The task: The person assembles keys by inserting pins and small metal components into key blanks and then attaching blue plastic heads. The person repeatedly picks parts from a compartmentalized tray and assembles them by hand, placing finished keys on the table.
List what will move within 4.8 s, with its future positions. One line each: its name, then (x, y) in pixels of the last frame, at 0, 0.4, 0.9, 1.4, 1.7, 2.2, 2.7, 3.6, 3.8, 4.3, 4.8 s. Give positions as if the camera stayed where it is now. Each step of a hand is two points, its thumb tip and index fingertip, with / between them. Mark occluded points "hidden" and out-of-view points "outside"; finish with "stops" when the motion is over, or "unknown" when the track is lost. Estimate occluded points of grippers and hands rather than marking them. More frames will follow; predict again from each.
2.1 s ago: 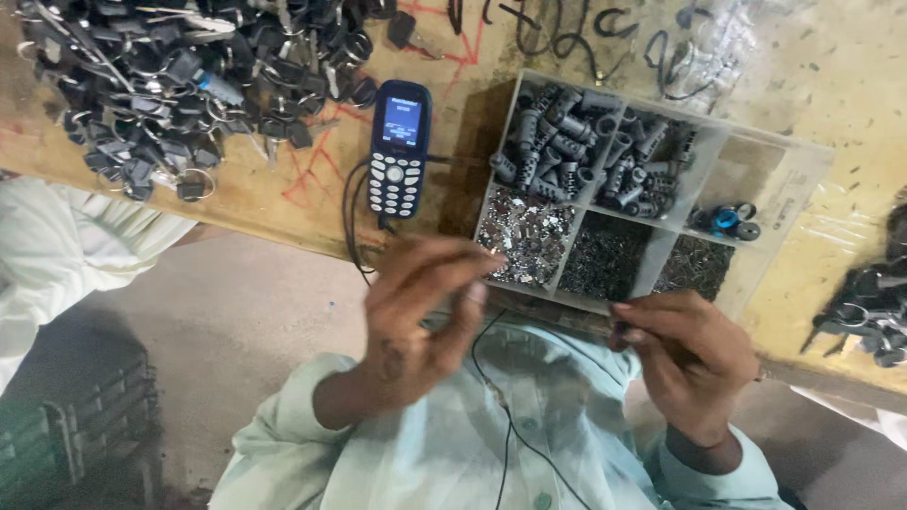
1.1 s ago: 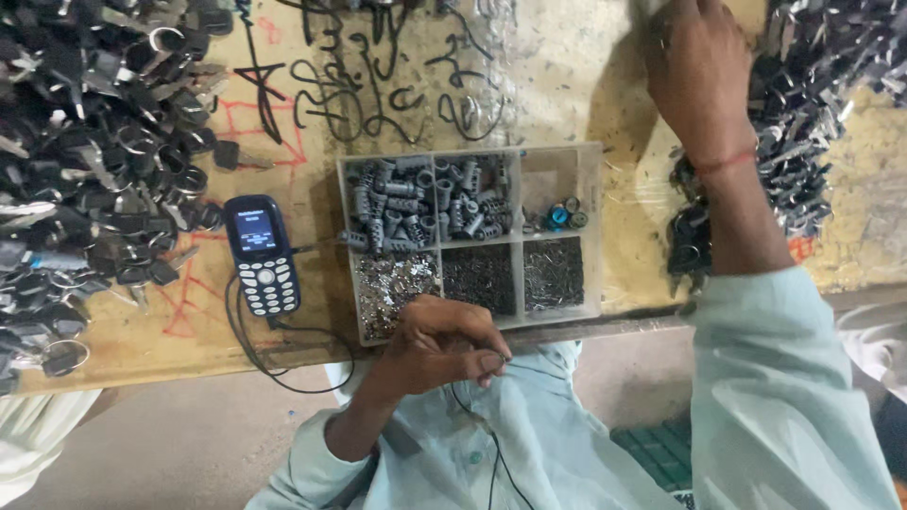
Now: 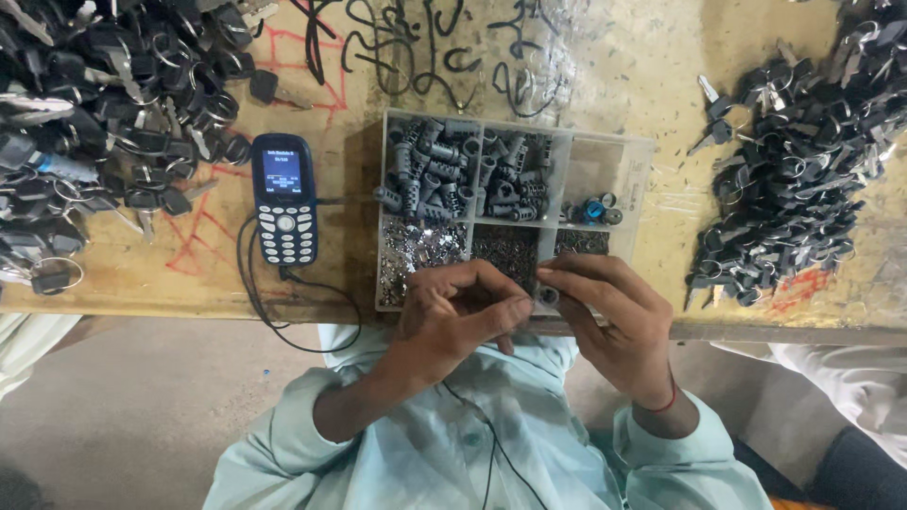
grey lock cylinder: (547, 295) (549, 312) (548, 315) hidden hidden hidden hidden (545, 303) (553, 311) (543, 304) (532, 297)
blue lock cap: hidden hidden hidden hidden hidden hidden hidden (613, 252) (561, 314) (551, 308) (538, 300)
left hand: (523, 308)/(521, 304) (530, 320)/(524, 319) (534, 321)/(525, 321) (523, 324)/(529, 307) (528, 327)/(528, 312) (528, 309)/(535, 300) (529, 314)/(538, 307) (520, 318)/(536, 305) (522, 332)/(533, 320) (529, 332)/(540, 306) (512, 296)/(527, 281)
right hand: (560, 297)/(550, 274) (573, 313)/(550, 295) (579, 325)/(556, 305) (610, 210)/(623, 214) (605, 209)/(614, 204) (619, 173)/(624, 167) (606, 166)/(617, 162) (605, 255)/(615, 207) (568, 321)/(563, 302) (545, 324)/(550, 285) (725, 119)/(749, 97)

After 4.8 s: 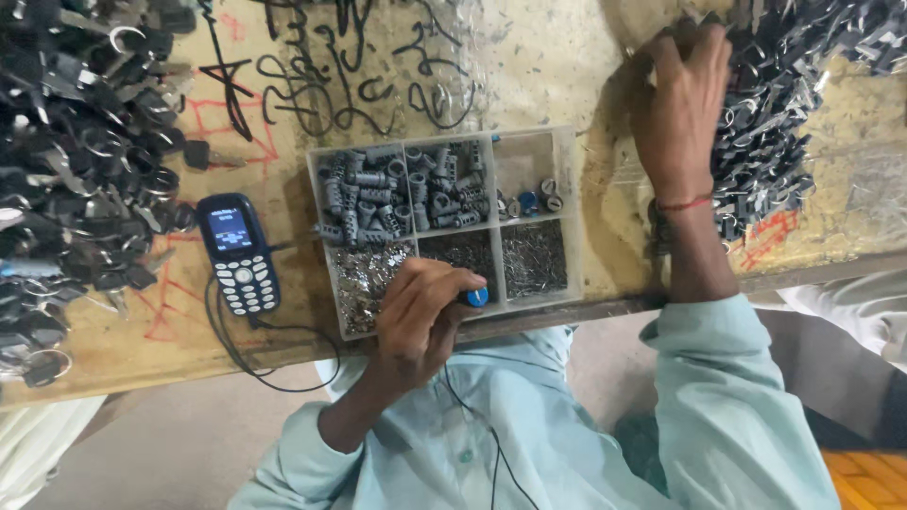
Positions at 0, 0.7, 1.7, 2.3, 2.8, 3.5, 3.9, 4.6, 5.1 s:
grey lock cylinder: (472, 295) (482, 306) (590, 175) (593, 168) stops
blue lock cap: (478, 296) hidden (595, 184) stops
left hand: (469, 297)/(473, 279) (460, 326)/(472, 296) (396, 306)/(388, 291) (383, 303)/(379, 288) (462, 307)/(463, 293) (462, 312)/(465, 295) (463, 312)/(463, 296) (473, 330)/(479, 322) (475, 315)/(474, 303)
right hand: (645, 82)/(657, 56) (538, 323)/(494, 260) (597, 216)/(599, 182) (463, 288)/(465, 276) (501, 287)/(494, 289) (494, 295)/(490, 290) (489, 299)/(485, 294) (514, 321)/(511, 299) (557, 261)/(559, 247)

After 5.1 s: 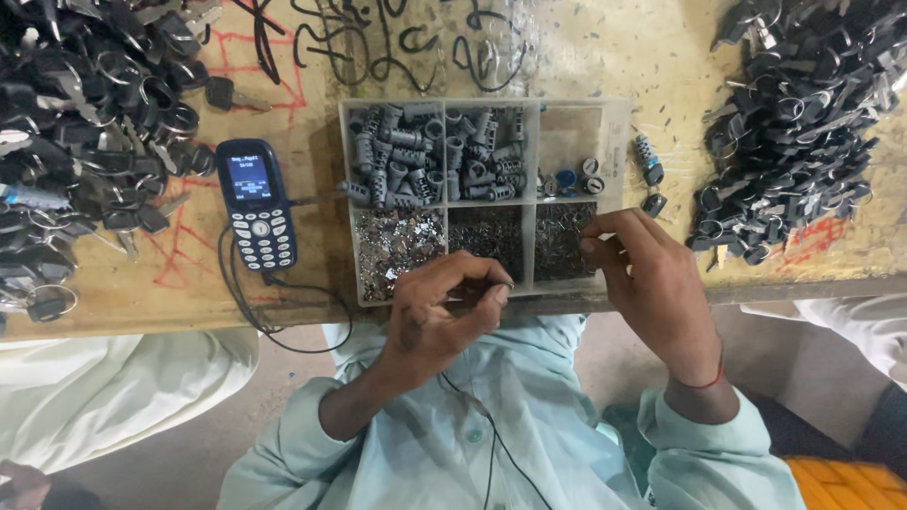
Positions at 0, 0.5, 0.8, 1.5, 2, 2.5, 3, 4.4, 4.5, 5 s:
grey lock cylinder: hidden hidden hidden hidden hidden hidden (499, 174) (519, 286) (519, 285) (513, 297)
left hand: (499, 293)/(499, 280) (511, 297)/(509, 287) (510, 284)/(516, 277) (515, 295)/(516, 288) (506, 321)/(511, 313) (488, 283)/(498, 278) (497, 278)/(505, 271) (501, 289)/(492, 289) (499, 289)/(488, 290) (498, 303)/(483, 299)
right hand: (590, 245)/(594, 230) (585, 254)/(584, 257) (531, 285)/(534, 288) (533, 293)/(544, 291) (527, 314)/(527, 296) (503, 187)/(505, 164) (503, 188)/(501, 161) (531, 281)/(527, 267) (532, 275)/(530, 263) (531, 280)/(532, 276)

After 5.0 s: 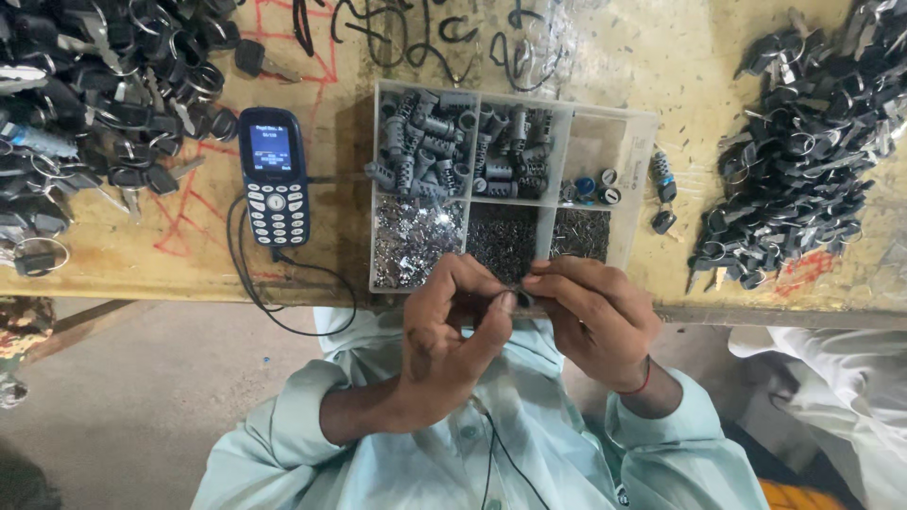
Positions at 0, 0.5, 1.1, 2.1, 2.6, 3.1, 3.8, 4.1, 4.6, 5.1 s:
pair of black-headed keys on a ring: (665, 207) (665, 207) (665, 207) (665, 207) (678, 215) (546, 279) (533, 272) (534, 280) (541, 288) (543, 306)
grey lock cylinder: (660, 166) (660, 166) (660, 166) (660, 166) (657, 189) (546, 244) (529, 229) (512, 245) (510, 241) (507, 259)
blue lock cap: (665, 178) (665, 178) (665, 178) (665, 178) (668, 199) (549, 255) (529, 239) (517, 254) (515, 252) (514, 268)
grey lock cylinder: (523, 297) (522, 282) hidden (530, 330) (539, 310) (529, 310) (517, 310) (520, 313) (533, 315) (535, 335)
blue lock cap: hidden hidden (615, 175) (570, 264) (544, 316) (533, 309) (520, 300) (523, 306) (535, 308) (536, 331)
left hand: (508, 302)/(493, 297) (518, 306)/(509, 279) (513, 301)/(524, 290) (531, 333)/(558, 302) (532, 316)/(549, 295) (510, 309)/(525, 280) (510, 306)/(524, 283) (515, 320)/(519, 291) (542, 334)/(529, 302) (544, 353)/(522, 323)
right hand: (541, 282)/(545, 278) (538, 291)/(540, 279) (617, 182)/(616, 166) (537, 332)/(533, 282) (658, 226)/(693, 212) (529, 320)/(566, 288) (513, 313)/(545, 288) (513, 312)/(546, 296) (530, 304)/(561, 296) (539, 317)/(555, 296)

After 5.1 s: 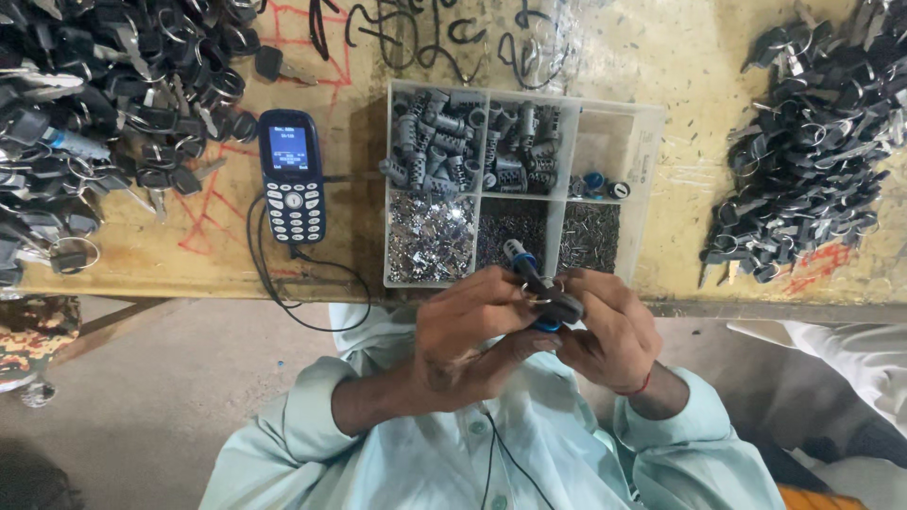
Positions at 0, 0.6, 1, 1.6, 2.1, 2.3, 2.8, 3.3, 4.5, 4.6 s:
pair of black-headed keys on a ring: (553, 299) (537, 271) (671, 177) hidden hidden hidden hidden hidden hidden hidden
grey lock cylinder: (517, 255) (504, 241) hidden hidden hidden hidden hidden hidden hidden hidden
blue lock cap: (524, 264) (514, 244) hidden hidden hidden hidden hidden hidden hidden hidden
grey lock cylinder: (546, 329) (535, 302) (618, 249) hidden hidden hidden hidden hidden hidden hidden
blue lock cap: (547, 324) (537, 295) (624, 221) hidden hidden hidden hidden hidden hidden hidden
left hand: (554, 345)/(533, 315) (550, 317)/(521, 288) (514, 358)/(503, 351) (427, 269)/(425, 259) (434, 266)/(440, 244) (434, 269)/(448, 238) (469, 281)/(475, 260) (508, 291)/(511, 270) (538, 294)/(541, 280) (539, 293)/(544, 284)
right hand: (550, 312)/(565, 291) (538, 309)/(564, 265) (621, 273)/(648, 193) (516, 265)/(517, 246) (526, 262)/(523, 256) (536, 257)/(532, 257) (516, 276)/(509, 275) (532, 289)/(545, 275) (562, 299)/(574, 284) (550, 309)/(561, 293)

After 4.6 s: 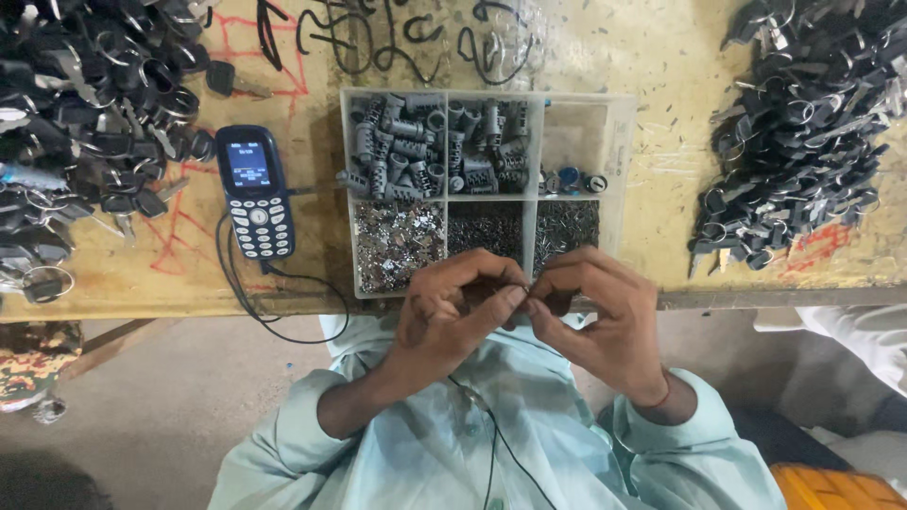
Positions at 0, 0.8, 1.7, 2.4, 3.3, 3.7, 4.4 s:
grey lock cylinder: hidden hidden hidden (533, 264) (525, 307) (518, 274) hidden
left hand: (517, 294)/(523, 284) (515, 314)/(519, 297) (499, 309)/(506, 308) (503, 299)/(511, 290) (511, 320)/(501, 314) (511, 287)/(506, 269) (510, 284)/(519, 275)
right hand: (531, 309)/(541, 292) (539, 319)/(546, 301) (508, 157)/(511, 139) (549, 269)/(542, 237) (545, 301)/(523, 292) (524, 291)/(524, 262) (578, 178)/(589, 167)

